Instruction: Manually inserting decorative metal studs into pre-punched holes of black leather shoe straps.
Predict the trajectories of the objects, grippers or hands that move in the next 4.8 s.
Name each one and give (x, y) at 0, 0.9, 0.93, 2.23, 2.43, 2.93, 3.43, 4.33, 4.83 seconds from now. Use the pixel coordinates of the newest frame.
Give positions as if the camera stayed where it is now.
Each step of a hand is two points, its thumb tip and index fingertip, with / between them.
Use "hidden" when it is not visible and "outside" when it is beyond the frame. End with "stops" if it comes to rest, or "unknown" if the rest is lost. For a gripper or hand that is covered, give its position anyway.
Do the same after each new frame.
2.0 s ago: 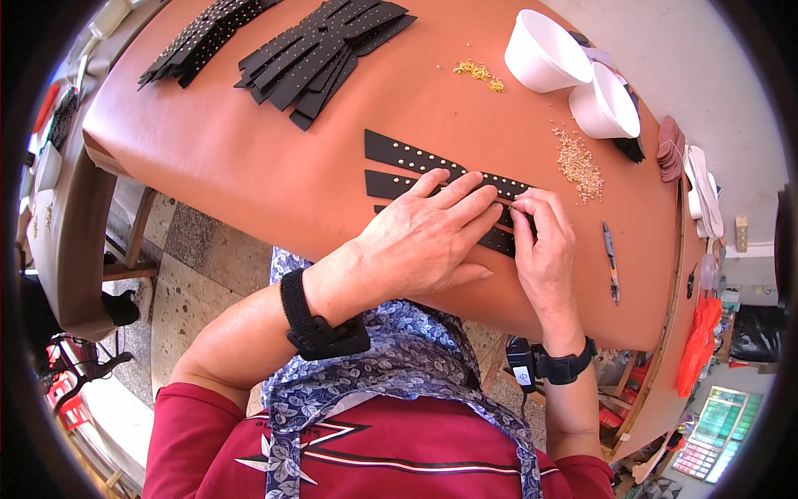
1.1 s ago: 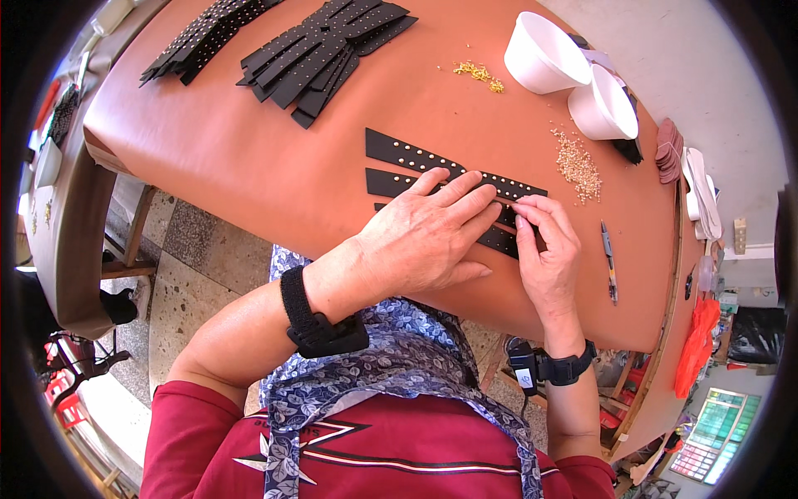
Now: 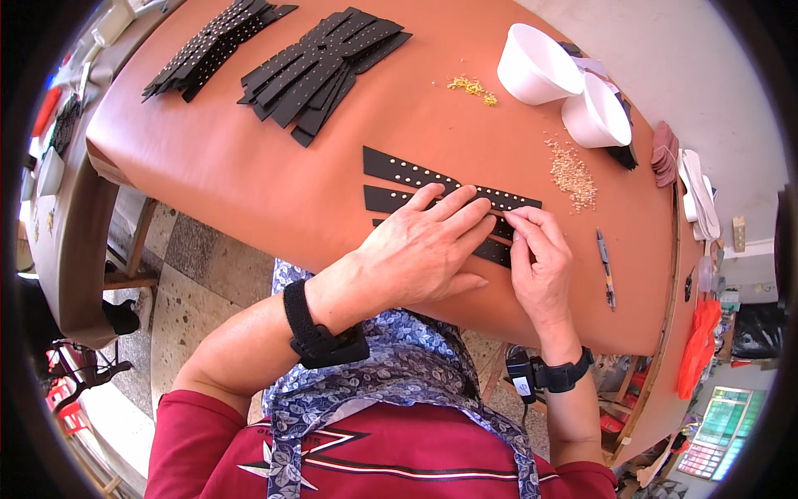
black leather shoe strap piece with studs: (454, 215) (454, 215) (454, 216) (459, 221) (463, 221) (473, 224) (473, 224) (473, 224) (464, 220)
left hand: (474, 281)/(489, 218) (478, 277)/(495, 214) (477, 277)/(493, 215) (461, 268)/(478, 228) (464, 267)/(485, 223) (473, 207)/(452, 37) (450, 248)/(476, 167) (446, 227)/(471, 137) (453, 255)/(478, 206)
right hand: (519, 233)/(510, 216) (511, 239)/(504, 214) (514, 238)/(508, 212) (571, 212)/(573, 210) (575, 217)/(578, 215) (576, 241)/(579, 239) (563, 247)/(566, 240) (562, 248)/(566, 245) (568, 254)/(573, 252)

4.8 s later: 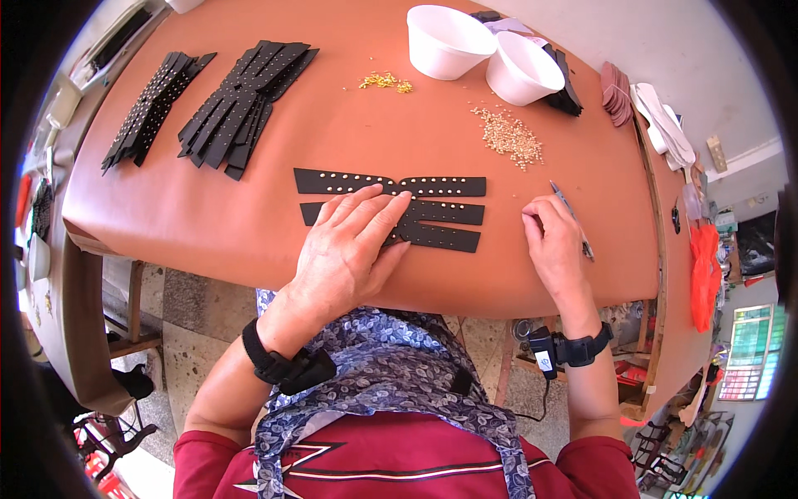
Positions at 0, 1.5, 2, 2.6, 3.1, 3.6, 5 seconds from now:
left hand: (397, 247)/(405, 192) (394, 246)/(401, 207) (393, 247)/(400, 209) unknown
right hand: (527, 217)/(531, 213) (535, 223)/(535, 216) (531, 222)/(533, 217) (524, 220)/(527, 215) (531, 224)/(531, 217) (529, 219)/(532, 212) (449, 207)/(451, 200)

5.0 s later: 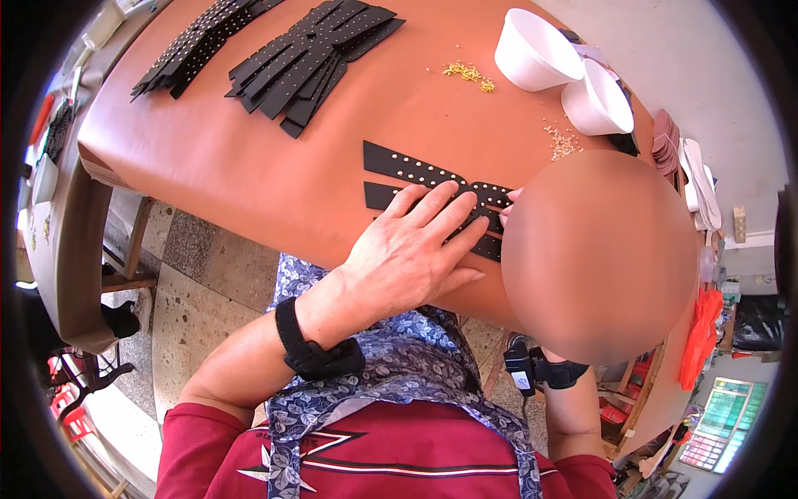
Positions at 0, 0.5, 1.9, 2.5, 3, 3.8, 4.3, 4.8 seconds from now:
right hand: (507, 218)/(511, 212) (506, 219)/(510, 211) (508, 219)/(511, 211) (510, 219)/(511, 211) (509, 219)/(512, 212) (510, 223)/(511, 215) (521, 229)/(512, 211) (520, 235)/(511, 210)

